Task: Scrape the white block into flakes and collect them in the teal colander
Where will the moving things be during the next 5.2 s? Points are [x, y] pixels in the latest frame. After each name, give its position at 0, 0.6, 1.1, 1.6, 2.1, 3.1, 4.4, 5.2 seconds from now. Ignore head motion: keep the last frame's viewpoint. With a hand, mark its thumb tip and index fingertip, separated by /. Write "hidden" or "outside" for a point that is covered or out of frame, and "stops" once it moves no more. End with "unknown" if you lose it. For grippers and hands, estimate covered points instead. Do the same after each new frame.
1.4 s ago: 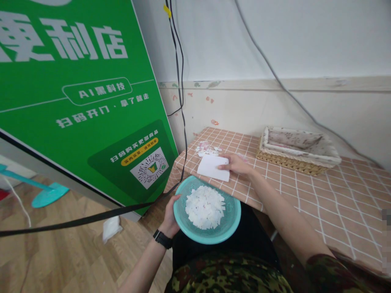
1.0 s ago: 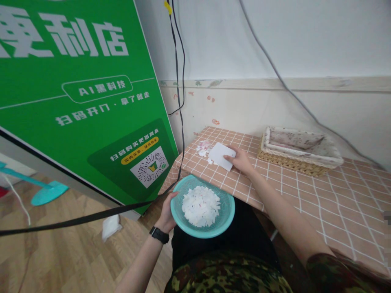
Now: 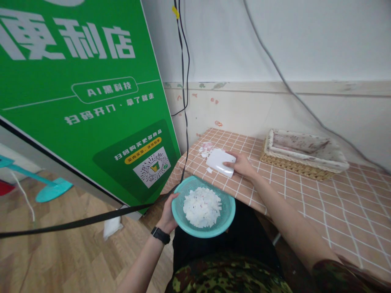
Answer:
white plastic scraper card: [221, 162] [231, 159] [229, 161] [229, 161] [226, 165] [222, 167] [231, 161] [224, 161]
right hand: [225, 163]/[225, 152] [235, 156]/[235, 152] [235, 158]/[235, 154] [233, 161]/[234, 157] [230, 163]/[232, 160] [226, 167]/[225, 163] [236, 161]/[238, 158] [229, 159]/[228, 155]

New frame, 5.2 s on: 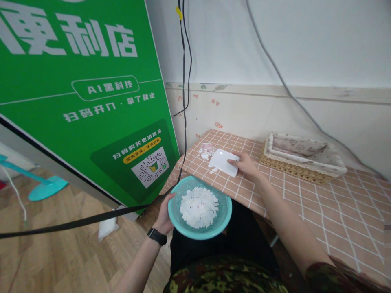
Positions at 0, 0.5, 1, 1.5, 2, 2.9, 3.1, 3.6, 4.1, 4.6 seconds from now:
white plastic scraper card: [224, 162] [221, 161] [221, 154] [228, 155] [228, 157] [232, 160] [232, 156] [227, 157] [230, 157] [231, 155]
right hand: [229, 161]/[228, 157] [227, 159]/[225, 154] [229, 157]/[227, 151] [237, 155]/[234, 150] [236, 156]/[233, 151] [237, 156]/[236, 151] [238, 154]/[237, 148] [237, 157]/[234, 156] [239, 156]/[237, 155] [237, 154]/[235, 151]

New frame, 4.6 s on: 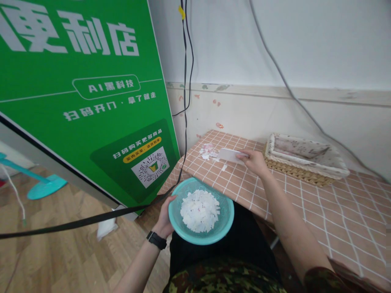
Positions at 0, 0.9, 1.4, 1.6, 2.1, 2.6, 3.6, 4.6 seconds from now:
teal plastic colander: [201, 212] [201, 213] [202, 214] [203, 214] [205, 215] [206, 217] [215, 224] [208, 221]
white plastic scraper card: [232, 156] [234, 157] [237, 165] [239, 166] [232, 177] [235, 176] [228, 166] [230, 174]
left hand: [178, 198]/[185, 196] [178, 197]/[185, 197] [179, 199]/[184, 200] [180, 199]/[187, 198] [182, 199]/[189, 197] [183, 200]/[189, 200] [192, 206]/[196, 207] [186, 207]/[190, 207]
right hand: [238, 155]/[236, 152] [242, 155]/[239, 153] [246, 165]/[242, 163] [248, 168]/[244, 164] [244, 181]/[238, 177] [248, 182]/[242, 176] [239, 173]/[235, 167] [241, 177]/[238, 172]

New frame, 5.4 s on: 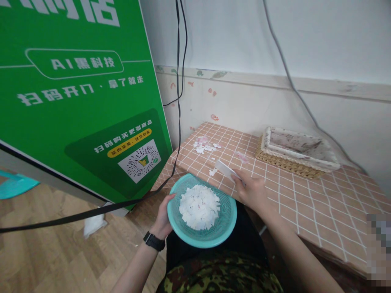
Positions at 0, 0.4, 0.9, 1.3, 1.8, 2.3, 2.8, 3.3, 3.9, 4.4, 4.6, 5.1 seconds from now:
teal plastic colander: [202, 212] [201, 211] [201, 210] [201, 211] [201, 211] [201, 210] [205, 219] stops
white plastic scraper card: [226, 171] [215, 173] [220, 154] [227, 164] [221, 178] [208, 167] [206, 157] [232, 154] [254, 155] [255, 149] [252, 150] [230, 140]
left hand: [177, 195]/[183, 195] [176, 194]/[183, 192] [177, 194]/[184, 193] [176, 195]/[183, 194] [177, 194]/[183, 194] [176, 194]/[182, 194] [182, 203]/[188, 204] [183, 207]/[186, 208] stops
right hand: [236, 178]/[234, 171] [227, 180]/[222, 173] [231, 158]/[227, 153] [237, 166]/[233, 163] [233, 188]/[225, 179] [220, 181]/[212, 171] [210, 170]/[206, 160] [235, 162]/[233, 154] [257, 161]/[254, 160] [257, 153]/[256, 153] [255, 152]/[253, 151] [233, 139]/[232, 138]

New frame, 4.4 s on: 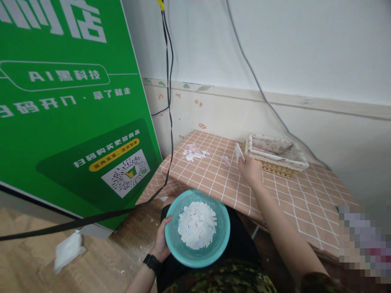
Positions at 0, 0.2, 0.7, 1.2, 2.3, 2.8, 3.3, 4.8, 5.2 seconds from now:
white plastic scraper card: [239, 154] [237, 155] [217, 147] [211, 153] [216, 153] [214, 154] [211, 156] [219, 163] [217, 165]
right hand: [242, 158]/[241, 158] [240, 157]/[239, 156] [220, 146]/[219, 145] [215, 150]/[216, 152] [220, 151]/[221, 152] [218, 151]/[219, 152] [215, 154]/[215, 155] [222, 160]/[220, 158] [221, 161]/[220, 160]

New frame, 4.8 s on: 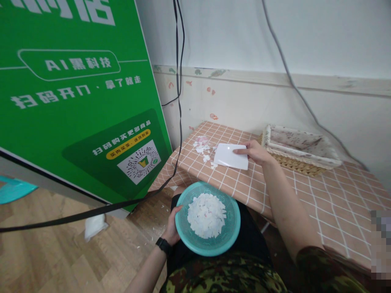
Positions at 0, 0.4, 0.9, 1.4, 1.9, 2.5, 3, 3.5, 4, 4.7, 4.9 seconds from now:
teal plastic colander: [208, 219] [208, 218] [207, 218] [207, 220] [204, 219] [201, 217] [200, 214] stops
white plastic scraper card: [231, 156] [229, 158] [228, 159] [234, 155] [224, 160] [225, 155] [228, 157] [218, 161] [229, 150] [226, 156] [226, 156]
left hand: [183, 207]/[189, 208] [183, 207]/[189, 208] [183, 207]/[189, 209] [182, 207]/[188, 208] [178, 202]/[183, 203] [175, 198]/[180, 200] stops
right hand: [235, 153]/[233, 151] [234, 154]/[233, 152] [232, 155]/[230, 153] [240, 154]/[237, 152] [232, 159]/[230, 158] [233, 153]/[231, 152] [233, 156]/[232, 156] [225, 161]/[222, 160] [234, 147]/[234, 148] [231, 152]/[231, 152] [231, 152]/[231, 153]

